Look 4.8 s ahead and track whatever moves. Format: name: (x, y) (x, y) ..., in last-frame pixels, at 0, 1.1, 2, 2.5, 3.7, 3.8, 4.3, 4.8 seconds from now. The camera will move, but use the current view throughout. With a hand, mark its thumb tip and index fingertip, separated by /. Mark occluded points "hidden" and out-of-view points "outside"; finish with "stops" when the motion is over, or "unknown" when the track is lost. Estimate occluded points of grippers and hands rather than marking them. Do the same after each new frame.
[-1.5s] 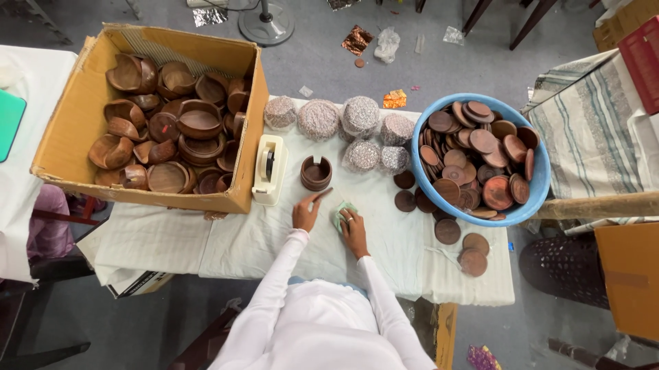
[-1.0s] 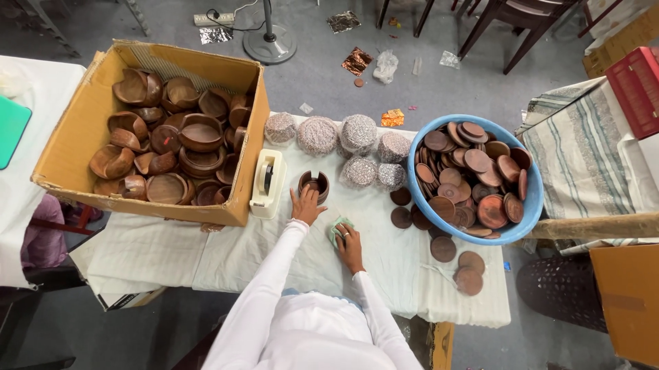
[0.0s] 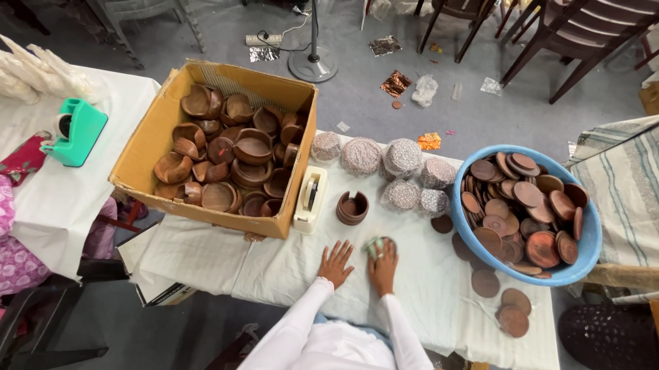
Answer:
light green cloth: (377, 246) (378, 255) (366, 256) (367, 255) (372, 256) (369, 258) (372, 263) (375, 256)
left hand: (354, 266)/(353, 243) (354, 263)/(354, 241) (362, 260)/(365, 241) (363, 263)/(363, 243) (365, 274)/(364, 247) stops
right hand: (374, 254)/(381, 239) (373, 254)/(383, 248) (362, 264)/(367, 252) (365, 264)/(368, 250) (369, 263)/(368, 251) (367, 269)/(365, 257) (368, 269)/(369, 262) (376, 259)/(372, 250)

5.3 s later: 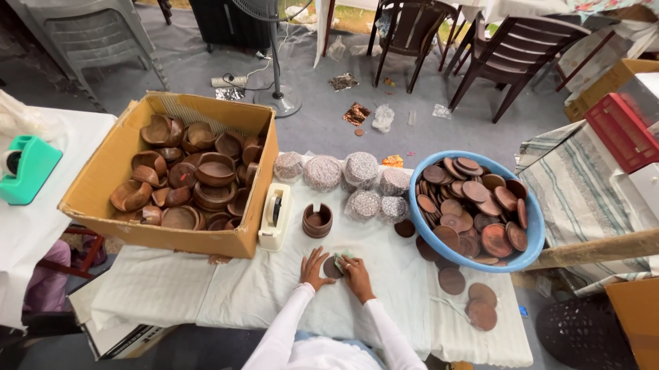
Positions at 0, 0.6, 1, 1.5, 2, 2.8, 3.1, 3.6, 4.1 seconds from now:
left hand: (336, 281)/(328, 250) (338, 283)/(332, 252) (336, 281)/(327, 247) (337, 282)/(330, 252) (335, 282)/(330, 253) (333, 280)/(330, 252) (332, 279)/(331, 251) (331, 277)/(325, 248) outside/(330, 350)
right hand: (343, 269)/(337, 258) (336, 263)/(334, 252) (343, 270)/(339, 255) (339, 268)/(339, 252) (338, 267)/(338, 251) (341, 279)/(338, 264) (330, 273)/(329, 256) (327, 279)/(322, 262) (330, 275)/(327, 263)

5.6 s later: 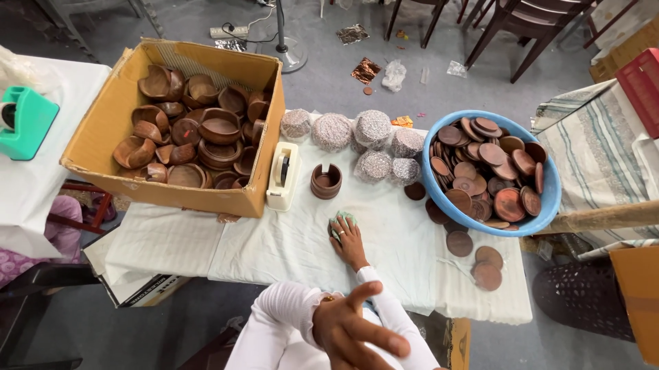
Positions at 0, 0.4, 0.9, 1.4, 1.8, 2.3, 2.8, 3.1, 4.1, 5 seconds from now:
light green cloth: (342, 220) (339, 224) (338, 225) (337, 227) (343, 224) (339, 223) (349, 221) (354, 230) (353, 228) (346, 227)
left hand: outside outside (364, 216)/(360, 194) (336, 242)/(326, 210) (340, 244)/(326, 210) stops
right hand: (331, 238)/(332, 222) (330, 240)/(330, 225) (333, 247)/(330, 235) (334, 240)/(331, 233) (344, 233)/(339, 221) (340, 230)/(334, 222) (346, 230)/(346, 217) (351, 240)/(346, 223) (354, 238)/(346, 223) (344, 241)/(339, 224)

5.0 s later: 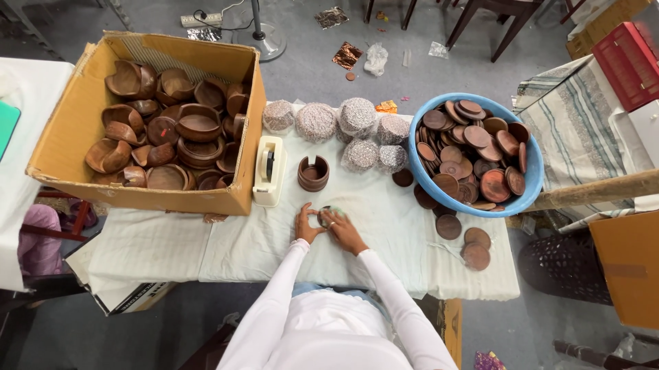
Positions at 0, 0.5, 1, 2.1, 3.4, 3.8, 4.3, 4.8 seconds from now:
right hand: (328, 228)/(321, 211) (332, 217)/(331, 200) (325, 217)/(325, 199) (327, 218)/(326, 200) (327, 227)/(316, 213) (329, 216)/(322, 205) (335, 205)/(333, 198) (328, 226)/(318, 211)

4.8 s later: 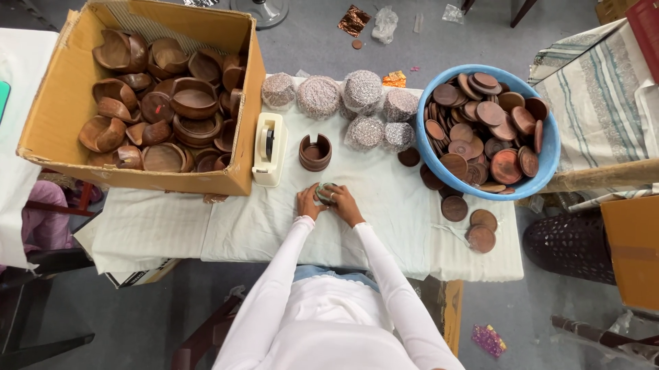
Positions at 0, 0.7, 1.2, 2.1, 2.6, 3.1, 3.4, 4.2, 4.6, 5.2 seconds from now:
left hand: (328, 208)/(320, 183) (328, 204)/(323, 183) (328, 203)/(322, 182) (323, 188)/(331, 184) (320, 188)/(331, 185) (304, 187)/(329, 182) (304, 187)/(326, 181) (301, 187)/(327, 180) stops
right hand: (328, 205)/(319, 189) (331, 193)/(328, 176) (331, 201)/(327, 182) (335, 191)/(334, 172) (335, 191)/(334, 172) (326, 200)/(319, 183) (327, 195)/(323, 180) (329, 194)/(326, 175) (326, 211)/(322, 192) (333, 205)/(333, 185)

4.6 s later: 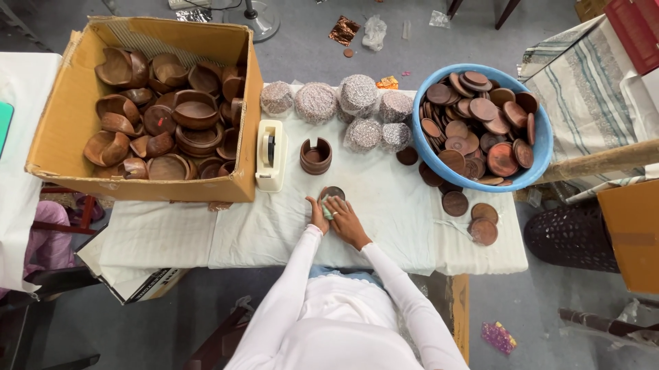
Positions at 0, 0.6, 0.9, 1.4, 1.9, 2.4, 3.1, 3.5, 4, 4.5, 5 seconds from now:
light green cloth: (328, 209) (334, 200) (322, 194) (327, 204) (337, 196) (326, 188) (331, 191) (329, 189) (335, 198) (320, 197) (333, 200)
right hand: (331, 217)/(326, 199) (337, 210)/(336, 191) (325, 202)/(322, 184) (327, 215)/(325, 196) (340, 206)/(340, 186) (329, 195)/(326, 178) (335, 200)/(329, 181) (331, 194)/(328, 178) (339, 209)/(336, 188) (321, 205)/(311, 189) (336, 210)/(334, 190)

